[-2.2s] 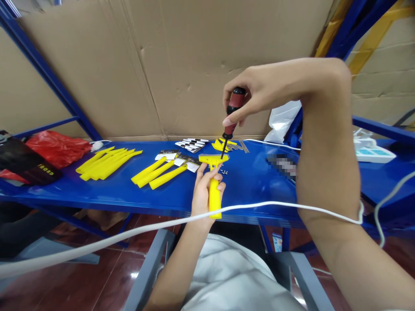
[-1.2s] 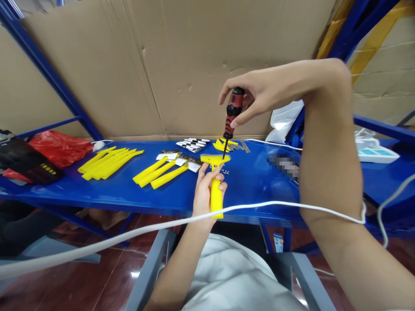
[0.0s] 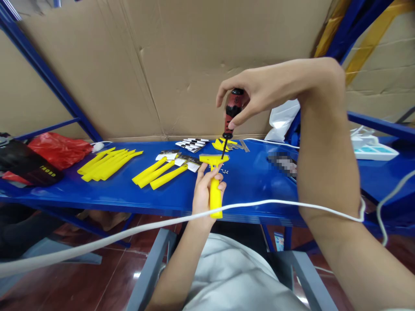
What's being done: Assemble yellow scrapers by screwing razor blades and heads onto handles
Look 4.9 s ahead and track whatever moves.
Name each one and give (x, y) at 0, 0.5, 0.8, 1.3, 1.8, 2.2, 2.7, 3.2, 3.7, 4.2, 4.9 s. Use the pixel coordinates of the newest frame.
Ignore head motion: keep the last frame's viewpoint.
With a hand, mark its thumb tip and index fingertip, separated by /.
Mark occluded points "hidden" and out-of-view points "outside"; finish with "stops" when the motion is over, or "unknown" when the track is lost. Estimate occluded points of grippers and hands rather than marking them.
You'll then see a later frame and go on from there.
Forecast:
red and black screwdriver: (230, 119) (233, 120) (230, 119) (229, 119) (229, 119) (229, 118) (229, 118) (232, 118) (231, 117) (240, 117) (231, 131)
left hand: (217, 170)/(206, 163) (217, 169)/(206, 164) (217, 170)/(206, 163) (217, 170)/(206, 163) (217, 170)/(206, 164) (217, 170)/(206, 163) (217, 170)/(206, 164) (217, 170)/(207, 163) (216, 170)/(206, 163) (214, 172)/(202, 156) (215, 172)/(202, 155)
right hand: (228, 128)/(222, 111) (230, 130)/(222, 111) (227, 127)/(226, 110) (227, 126)/(223, 109) (226, 125)/(223, 110) (227, 125)/(222, 109) (226, 127)/(223, 112) (225, 128)/(230, 118) (226, 121)/(232, 110) (234, 120)/(236, 112) (227, 133)/(225, 130)

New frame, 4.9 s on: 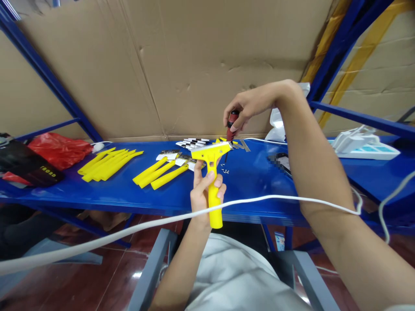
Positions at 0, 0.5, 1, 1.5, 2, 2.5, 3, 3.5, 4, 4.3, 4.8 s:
red and black screwdriver: (231, 130) (231, 130) (233, 125) (256, 99) (248, 104) (239, 112) (239, 113) (236, 115) stops
yellow scraper: (213, 182) (214, 182) (214, 182) (221, 185) (222, 185) (221, 185) stops
left hand: (216, 172)/(203, 155) (216, 171)/(203, 155) (216, 171)/(204, 156) (227, 172)/(219, 162) (227, 172)/(219, 162) (226, 172)/(218, 163) (226, 172)/(218, 163) (225, 172)/(218, 163) stops
right hand: (228, 133)/(226, 130) (227, 132)/(225, 130) (232, 125)/(229, 123) (257, 99)/(255, 94) (251, 105)/(245, 99) (241, 114)/(237, 107) (240, 116)/(236, 110) (237, 118)/(234, 113) (237, 119)/(233, 114) stops

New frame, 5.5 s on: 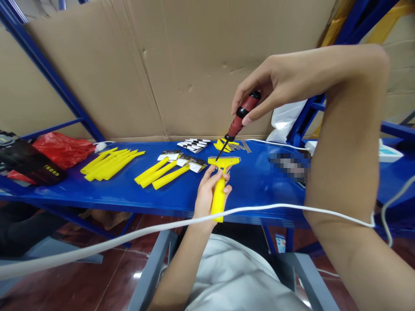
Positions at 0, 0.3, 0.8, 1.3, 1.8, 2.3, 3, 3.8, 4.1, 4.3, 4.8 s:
red and black screwdriver: (238, 121) (238, 121) (234, 117) (230, 119) (225, 119) (223, 122) (223, 120) (222, 122) stops
right hand: (241, 121)/(234, 118) (240, 121)/(234, 119) (228, 121)/(234, 114) (225, 130)/(229, 114) (220, 133)/(221, 114) (221, 135)/(221, 118) (217, 129)/(222, 114) (217, 131)/(214, 115) (220, 134)/(214, 119) (218, 132)/(216, 114) (221, 132)/(213, 114)

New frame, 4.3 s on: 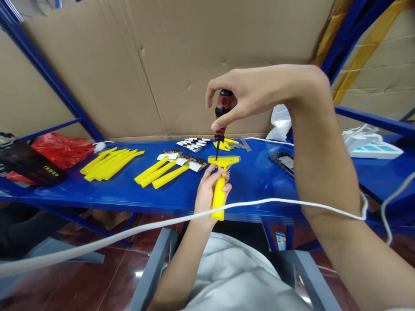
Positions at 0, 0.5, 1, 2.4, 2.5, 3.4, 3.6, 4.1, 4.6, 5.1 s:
right hand: (216, 131)/(213, 112) (219, 131)/(211, 112) (217, 130)/(213, 115) (215, 134)/(203, 113) (217, 134)/(205, 118) (215, 133)/(211, 116) (216, 132)/(209, 115) (216, 131)/(210, 118) (213, 130)/(211, 115) (216, 130)/(209, 113)

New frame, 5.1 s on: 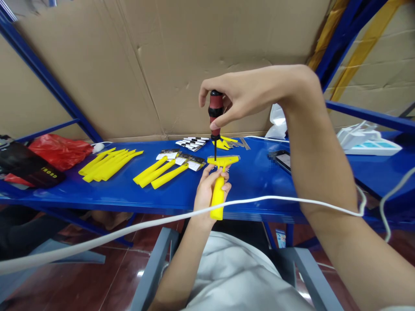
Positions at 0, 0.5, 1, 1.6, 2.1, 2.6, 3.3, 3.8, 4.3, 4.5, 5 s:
red and black screwdriver: (216, 120) (216, 121) (214, 120) (217, 122) (219, 121) (221, 121) (223, 114) (233, 60) outside (240, 46) (240, 117)
left hand: (222, 170)/(213, 164) (221, 170)/(213, 163) (222, 169)/(215, 163) (223, 169)/(218, 162) (222, 169)/(216, 162) (223, 171)/(215, 162) (222, 169)/(211, 160) (229, 177)/(218, 158) (226, 172)/(218, 157) (227, 171)/(218, 158) (221, 165)/(210, 155)
right hand: (214, 129)/(207, 111) (216, 131)/(209, 115) (212, 133)/(209, 115) (216, 137)/(214, 120) (214, 135)/(222, 115) (216, 137)/(225, 116) (219, 128)/(228, 105) unknown

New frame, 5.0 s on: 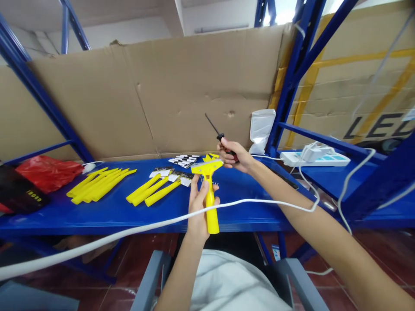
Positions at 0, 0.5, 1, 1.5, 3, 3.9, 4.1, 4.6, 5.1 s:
red and black screwdriver: (222, 140) (213, 149) (230, 132) (228, 136) (222, 142) (251, 129) (250, 130) (259, 129) (259, 128)
yellow scraper: (209, 192) (208, 191) (213, 175) (202, 175) (211, 169) (225, 152) (225, 154) (229, 142) (224, 140)
cardboard packaging card: hidden hidden hidden hidden hidden (187, 159) (189, 156) (197, 146) (207, 152)
left hand: (210, 179)/(200, 171) (209, 180)/(198, 171) (223, 185)/(214, 174) (199, 180)/(210, 175) (223, 170)/(219, 170) (192, 158)/(185, 158) unknown
right hand: (220, 139)/(222, 150) (209, 163)/(212, 160) (218, 144)/(231, 148) (219, 138)/(219, 145) (215, 147)/(219, 148) (234, 130)/(245, 136) (233, 131)/(245, 136) (245, 123)/(249, 128) (245, 122)/(249, 127)

